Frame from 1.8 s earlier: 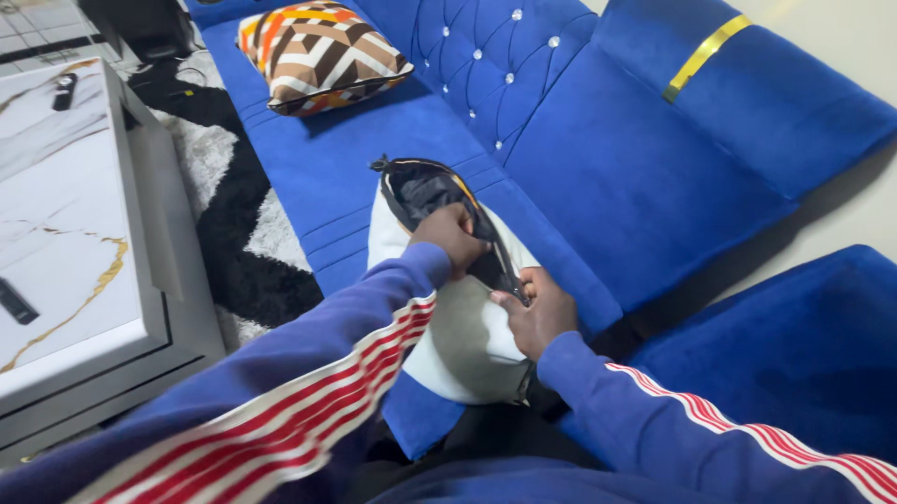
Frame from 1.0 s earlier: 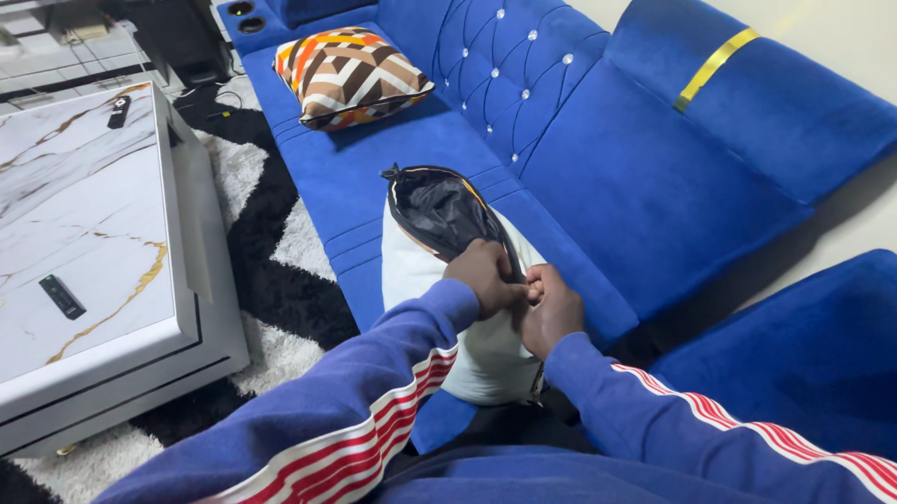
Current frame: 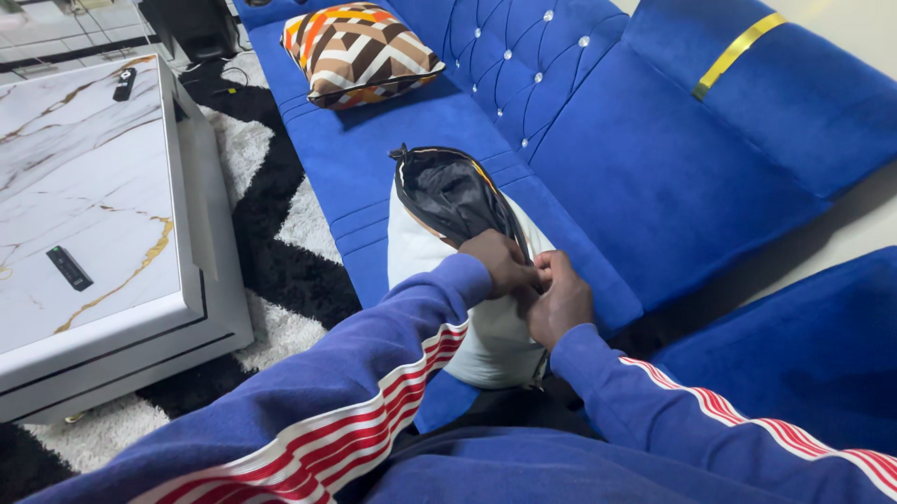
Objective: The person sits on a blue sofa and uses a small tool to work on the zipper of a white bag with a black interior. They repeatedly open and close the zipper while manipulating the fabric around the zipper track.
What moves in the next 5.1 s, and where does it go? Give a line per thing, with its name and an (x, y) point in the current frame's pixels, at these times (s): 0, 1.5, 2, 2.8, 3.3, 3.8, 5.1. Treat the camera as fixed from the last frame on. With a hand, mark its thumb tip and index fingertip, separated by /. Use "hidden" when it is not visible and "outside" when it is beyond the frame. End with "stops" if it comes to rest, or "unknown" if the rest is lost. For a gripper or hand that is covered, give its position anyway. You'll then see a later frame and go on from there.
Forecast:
left hand: (533, 275)/(518, 273) (511, 263)/(504, 260) (510, 256)/(502, 250) (504, 268)/(507, 256) (510, 263)/(507, 259) (512, 262)/(504, 256) (488, 249)/(480, 243)
right hand: (514, 288)/(535, 269) (512, 291)/(540, 276) (527, 265)/(545, 259) (516, 272)/(528, 257) (514, 276)/(538, 247) (520, 275)/(533, 258) (518, 297)/(527, 286)

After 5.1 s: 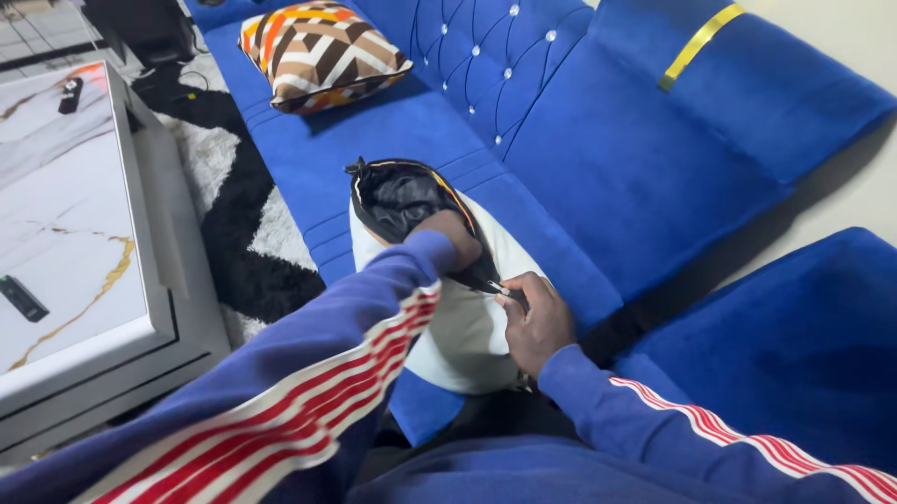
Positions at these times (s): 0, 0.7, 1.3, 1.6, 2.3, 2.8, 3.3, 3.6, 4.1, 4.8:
white zippered cushion with black interior: (448, 280) (447, 276) (450, 274) (454, 276) (448, 300) (446, 308) (442, 310) (450, 312) (448, 312) (446, 301)
left hand: (471, 248)/(462, 242) (495, 275)/(490, 270) (487, 267)/(483, 263) (473, 249)/(466, 233) (397, 243)/(373, 214) (353, 260)/(342, 245) (419, 214)/(414, 174) (415, 246)/(424, 231) (412, 239)/(427, 234) (448, 237)/(427, 227)
right hand: (502, 296)/(510, 285) (509, 292)/(514, 283) (506, 294)/(514, 284) (506, 294)/(517, 285) (502, 294)/(507, 282) (505, 279)/(509, 266) (503, 283)/(506, 269) (504, 293)/(505, 274) (463, 310)/(466, 288) (467, 270)/(481, 264)

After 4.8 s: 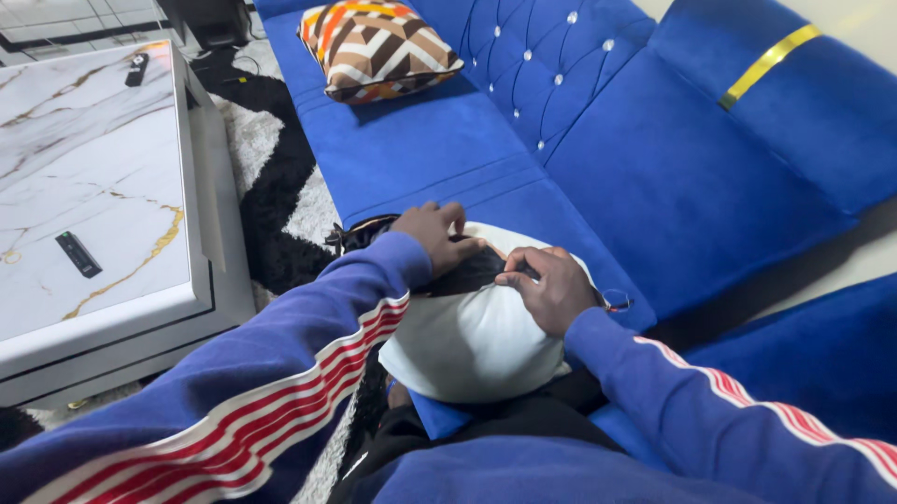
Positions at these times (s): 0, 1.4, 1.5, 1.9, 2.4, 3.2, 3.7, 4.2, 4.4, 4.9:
left hand: (480, 246)/(459, 235) (477, 315)/(457, 274) (477, 315)/(457, 272) (474, 311)/(451, 286) (474, 311)/(447, 288) (480, 298)/(454, 244) (514, 271)/(502, 272) (510, 270)/(496, 271) (513, 279)/(501, 281) (511, 282)/(499, 293)
right hand: (498, 281)/(512, 276) (504, 294)/(513, 277) (505, 296)/(512, 275) (532, 271)/(543, 257) (524, 289)/(526, 259) (536, 290)/(533, 269) (530, 287)/(533, 272) (536, 287)/(535, 275) stops

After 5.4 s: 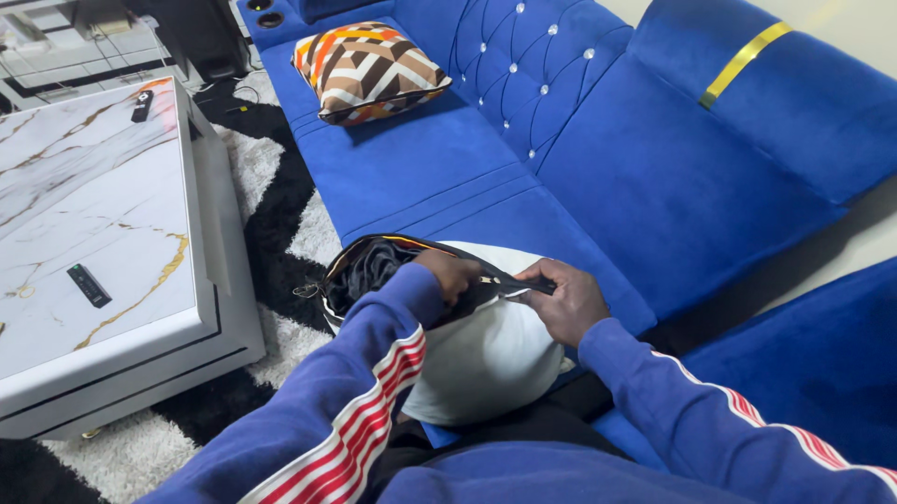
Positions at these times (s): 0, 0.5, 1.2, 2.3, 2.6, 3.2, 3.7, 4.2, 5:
left hand: (466, 294)/(471, 281) (443, 255)/(440, 259) (454, 296)/(443, 255) (455, 264)/(439, 268) (437, 269)/(433, 266) (425, 275)/(427, 251) (436, 269)/(442, 253) (453, 267)/(451, 261) (460, 313)/(425, 285)
right hand: (517, 297)/(520, 282) (522, 295)/(524, 280) (520, 297)/(523, 283) (524, 309)/(529, 291) (501, 283)/(508, 253) (459, 327)/(467, 286) (472, 305)/(473, 290) (465, 315)/(485, 296) (465, 301)/(487, 288)

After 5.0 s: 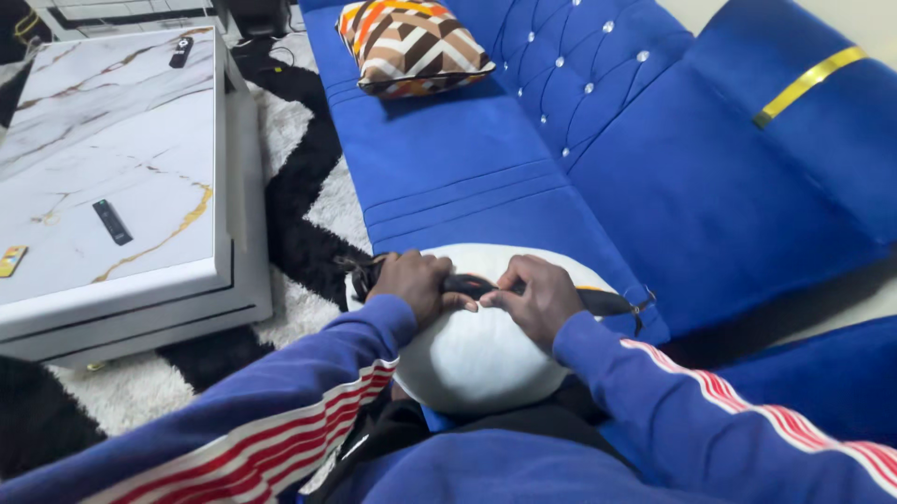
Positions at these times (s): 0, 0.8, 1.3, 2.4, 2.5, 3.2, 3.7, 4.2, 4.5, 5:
left hand: (475, 312)/(442, 279) (472, 305)/(444, 286) (479, 302)/(440, 265) (525, 280)/(512, 282) (529, 281)/(515, 284) (488, 281)/(492, 280) (496, 279)/(487, 280) (498, 278)/(480, 281) (498, 275)/(479, 281) (490, 276)/(473, 276)
right hand: (483, 301)/(507, 290) (516, 303)/(520, 274) (517, 299)/(528, 284) (525, 292)/(536, 278) (525, 292)/(536, 278) (524, 298)/(533, 280) (523, 300)/(535, 280) (524, 291)/(524, 270) (531, 299)/(530, 269) (580, 271)/(585, 257)

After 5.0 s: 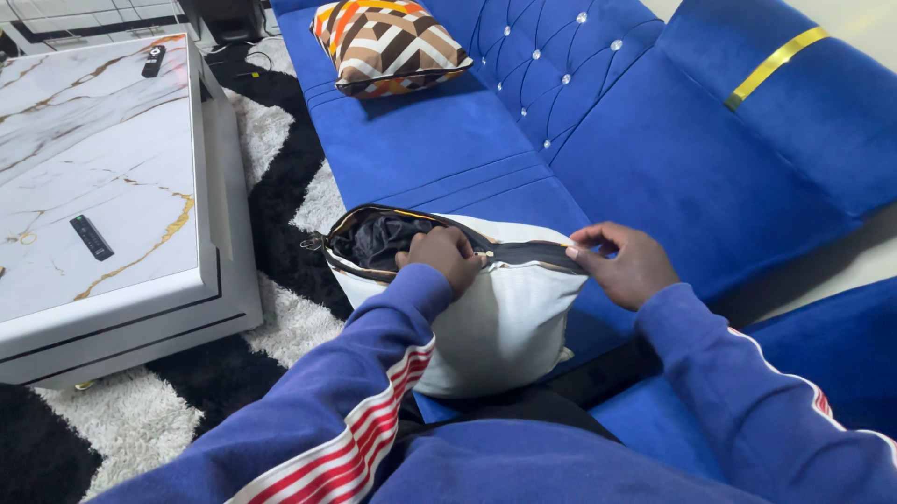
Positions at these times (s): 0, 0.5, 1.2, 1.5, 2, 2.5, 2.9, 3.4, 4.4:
left hand: (484, 262)/(467, 263) (459, 287)/(455, 236) (458, 301)/(457, 244) (451, 239)/(455, 199) (446, 240)/(449, 235) (472, 250)/(451, 230) (488, 243)/(481, 244) (491, 247)/(489, 251) (486, 275)/(487, 260)
right hand: (572, 252)/(577, 239) (476, 270)/(472, 218) (475, 316)/(479, 247) (471, 315)/(475, 247) (468, 294)/(486, 229) (472, 284)/(498, 245) (502, 260)/(503, 243) (506, 257)/(504, 245) (478, 288)/(504, 249)

